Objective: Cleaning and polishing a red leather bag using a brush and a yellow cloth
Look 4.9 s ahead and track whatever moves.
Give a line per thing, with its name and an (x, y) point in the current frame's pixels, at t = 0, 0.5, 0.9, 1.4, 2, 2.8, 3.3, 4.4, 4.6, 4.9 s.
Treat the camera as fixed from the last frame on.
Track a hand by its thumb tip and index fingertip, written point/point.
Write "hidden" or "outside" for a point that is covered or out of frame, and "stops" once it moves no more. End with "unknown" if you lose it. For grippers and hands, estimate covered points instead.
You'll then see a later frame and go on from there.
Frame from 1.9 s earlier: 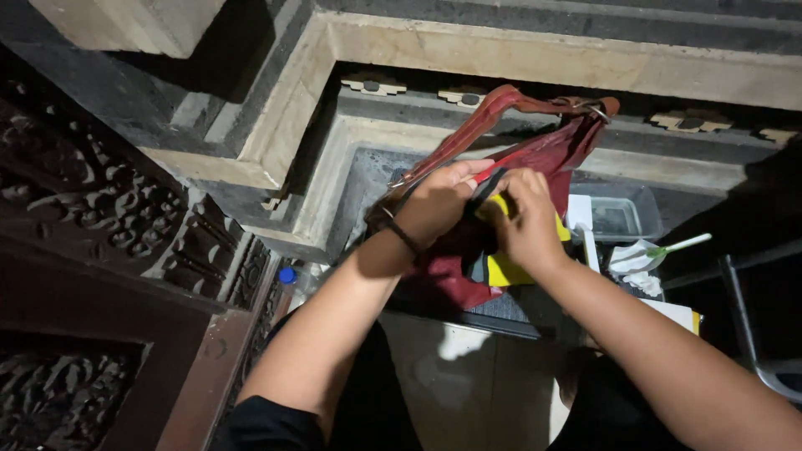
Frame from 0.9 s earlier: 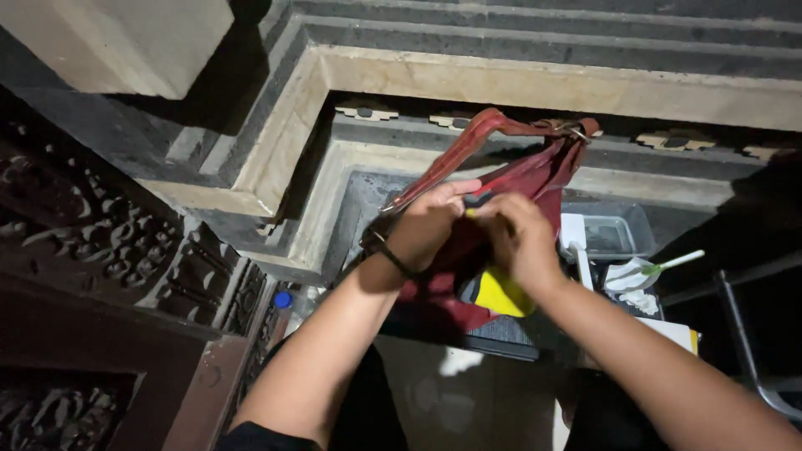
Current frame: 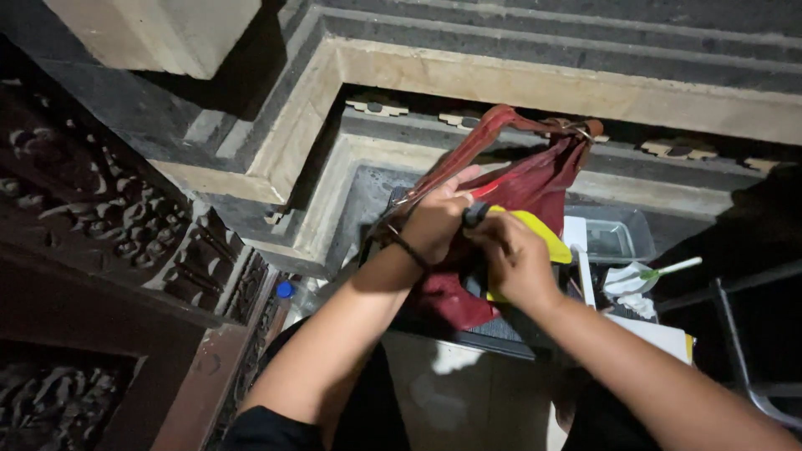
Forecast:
red leather bag: (466, 238) (467, 242) (473, 247) (457, 243) (450, 235) (469, 255) (483, 265) stops
yellow and grey cloth: (520, 248) (518, 253) (512, 266) (512, 266) (499, 282) (517, 277) (538, 282) (541, 281) (552, 269) (547, 269)
left hand: (470, 200)/(474, 171) (475, 205)/(468, 167) (475, 209)/(482, 171) (423, 192)/(411, 188) (440, 184)/(449, 205) (475, 226)/(484, 220) (477, 246)/(491, 221) (492, 206)/(502, 206) (480, 202)/(492, 198) (490, 216)/(495, 221)
right hand: (475, 233)/(469, 231) (474, 234)/(472, 227) (497, 246)/(498, 204) (497, 226)/(503, 213) (465, 254)/(465, 241) (490, 227)/(497, 223) (506, 243)/(517, 225) (518, 243)/(527, 226) (491, 262)/(492, 255) (478, 289)/(465, 266)

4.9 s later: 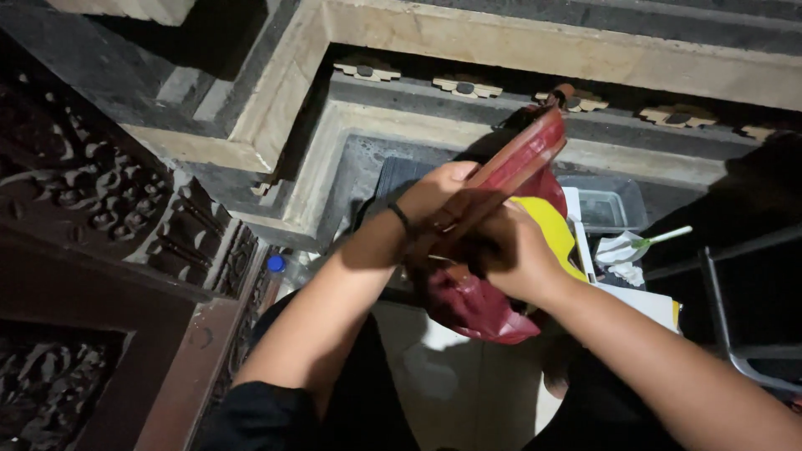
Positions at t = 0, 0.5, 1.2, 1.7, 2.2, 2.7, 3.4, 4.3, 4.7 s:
red leather bag: (479, 232) (478, 229) (478, 232) (481, 228) (475, 230) (467, 227) (471, 212) (487, 203) (457, 207)
yellow and grey cloth: (545, 238) (547, 237) (533, 259) (544, 263) (533, 257) (529, 262) (557, 208) (531, 236) (530, 242)
left hand: (486, 185)/(491, 191) (484, 180)/(488, 189) (474, 183)/(479, 174) (457, 172)/(470, 159) (469, 158)/(461, 184) (458, 159)/(469, 156) (462, 198)/(497, 170) (477, 129)/(503, 99) (405, 133)/(399, 117)
right hand: (474, 259)/(461, 236) (484, 249)/(478, 243) (508, 211)/(488, 202) (513, 209)/(494, 199) (521, 195)/(505, 171) (493, 205)/(481, 186) (574, 149)/(567, 150) (533, 188)/(542, 179) (528, 187)/(533, 182)

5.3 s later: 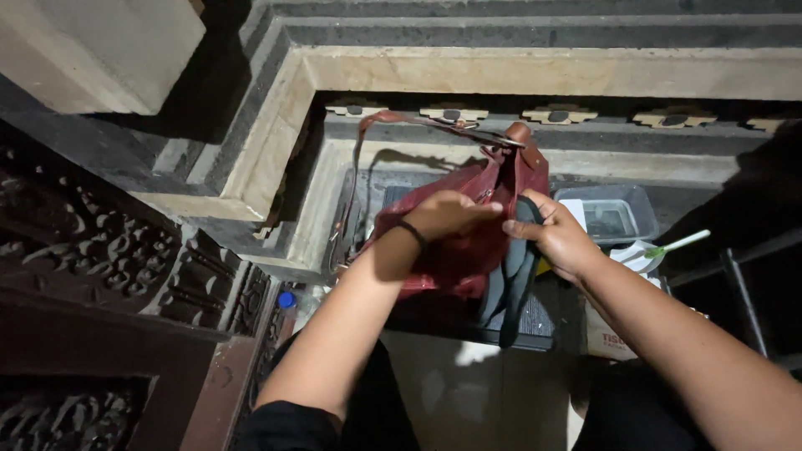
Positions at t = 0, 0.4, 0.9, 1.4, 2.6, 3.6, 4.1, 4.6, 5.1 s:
red leather bag: (454, 236) (459, 235) (453, 233) (442, 237) (446, 234) (442, 228) (435, 220) (435, 228) (429, 226)
yellow and grey cloth: (514, 273) (519, 264) (542, 235) (502, 245) (498, 259) (518, 244) (490, 249) (493, 242) (485, 243)
left hand: (499, 212)/(478, 227) (502, 213)/(489, 199) (501, 213)/(500, 191) (493, 195)/(494, 172) (482, 199)/(485, 182) (482, 217)/(494, 183) (468, 210)/(478, 171) (488, 219)/(496, 176) (482, 214)/(494, 185)
right hand: (505, 222)/(514, 213) (517, 185)/(523, 197) (581, 170)/(596, 162) (492, 231)/(497, 194) (486, 234)/(491, 205) (533, 182)/(548, 166) (479, 242)/(475, 200) (483, 210)/(489, 177) (476, 217)/(477, 183)

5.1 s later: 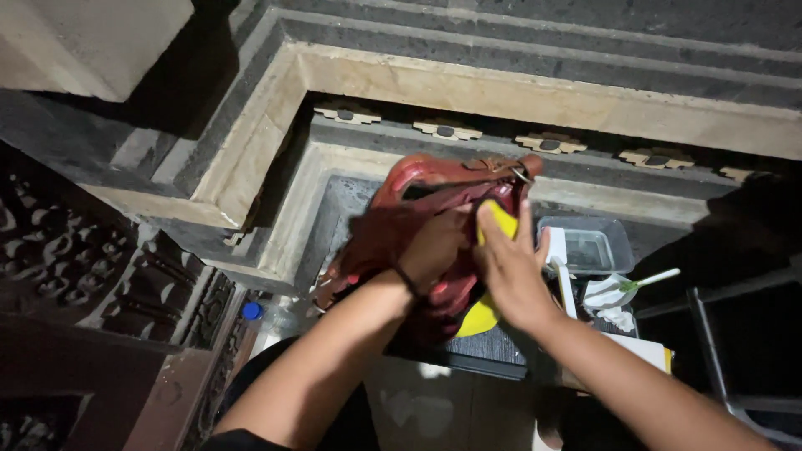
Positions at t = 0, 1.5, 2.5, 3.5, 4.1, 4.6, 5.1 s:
yellow and grey cloth: (486, 273) (472, 299) (473, 291) (496, 273) (475, 293) (495, 282) (515, 287)
left hand: (484, 241)/(497, 212) (461, 259)/(475, 240) (452, 250)/(476, 220) (469, 247)/(476, 229) (467, 226)/(464, 212) (483, 263)/(504, 222) (486, 238)/(500, 220)
right hand: (480, 246)/(481, 209) (468, 271)/(459, 249) (470, 267)/(452, 252) (518, 213)/(525, 204) (475, 263)/(467, 250) (499, 217)/(503, 191) (504, 243)/(504, 211)

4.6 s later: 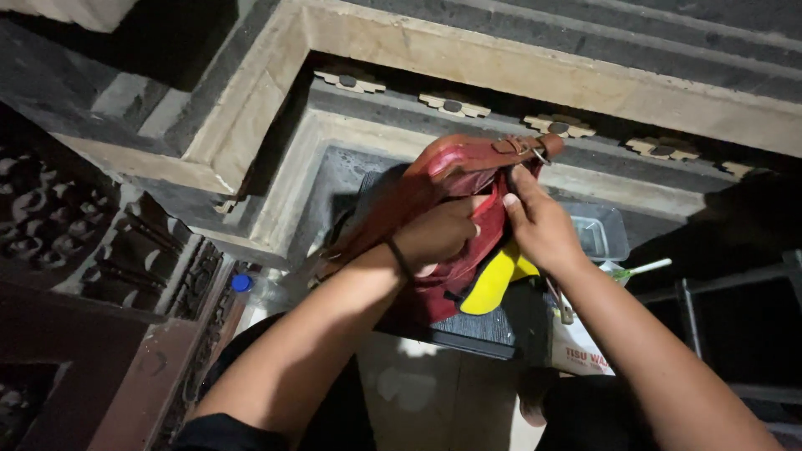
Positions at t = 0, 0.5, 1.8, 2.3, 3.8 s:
red leather bag: (439, 232) (444, 229) (437, 211) (444, 209) (448, 215)
yellow and grey cloth: (499, 266) (521, 271) (470, 284) stops
left hand: (492, 245)/(515, 204) (498, 220)/(511, 201) (473, 201)/(499, 176) (462, 198)/(479, 179) (457, 177)/(468, 177)
right hand: (508, 198)/(512, 172) (514, 226)/(515, 192) (478, 229)/(471, 208) (469, 246)/(461, 226) (486, 231)/(477, 200)

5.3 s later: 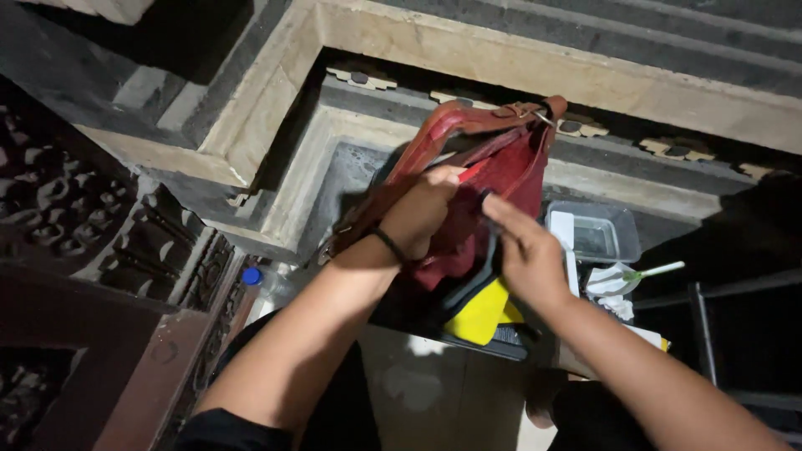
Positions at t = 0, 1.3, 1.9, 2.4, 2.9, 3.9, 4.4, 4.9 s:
red leather bag: (461, 213) (452, 228) (457, 238) (459, 242) (457, 245) (459, 236) stops
yellow and grey cloth: (482, 291) (493, 282) (509, 282) (508, 282) (506, 290) (499, 290) (488, 299) (492, 297)
left hand: (453, 173)/(467, 166) (458, 210)/(473, 202) (457, 213)/(453, 213) (463, 218)/(454, 226) (473, 228)/(464, 223) (484, 241)/(507, 208) (457, 227)/(489, 200) (451, 232)/(490, 195)
right hand: (502, 232)/(482, 212) (522, 209)/(511, 183) (521, 195)/(514, 185) (532, 197)/(533, 182) (528, 210)/(537, 190) (499, 207)/(500, 199) (478, 222)/(476, 219) (481, 214)/(481, 211)

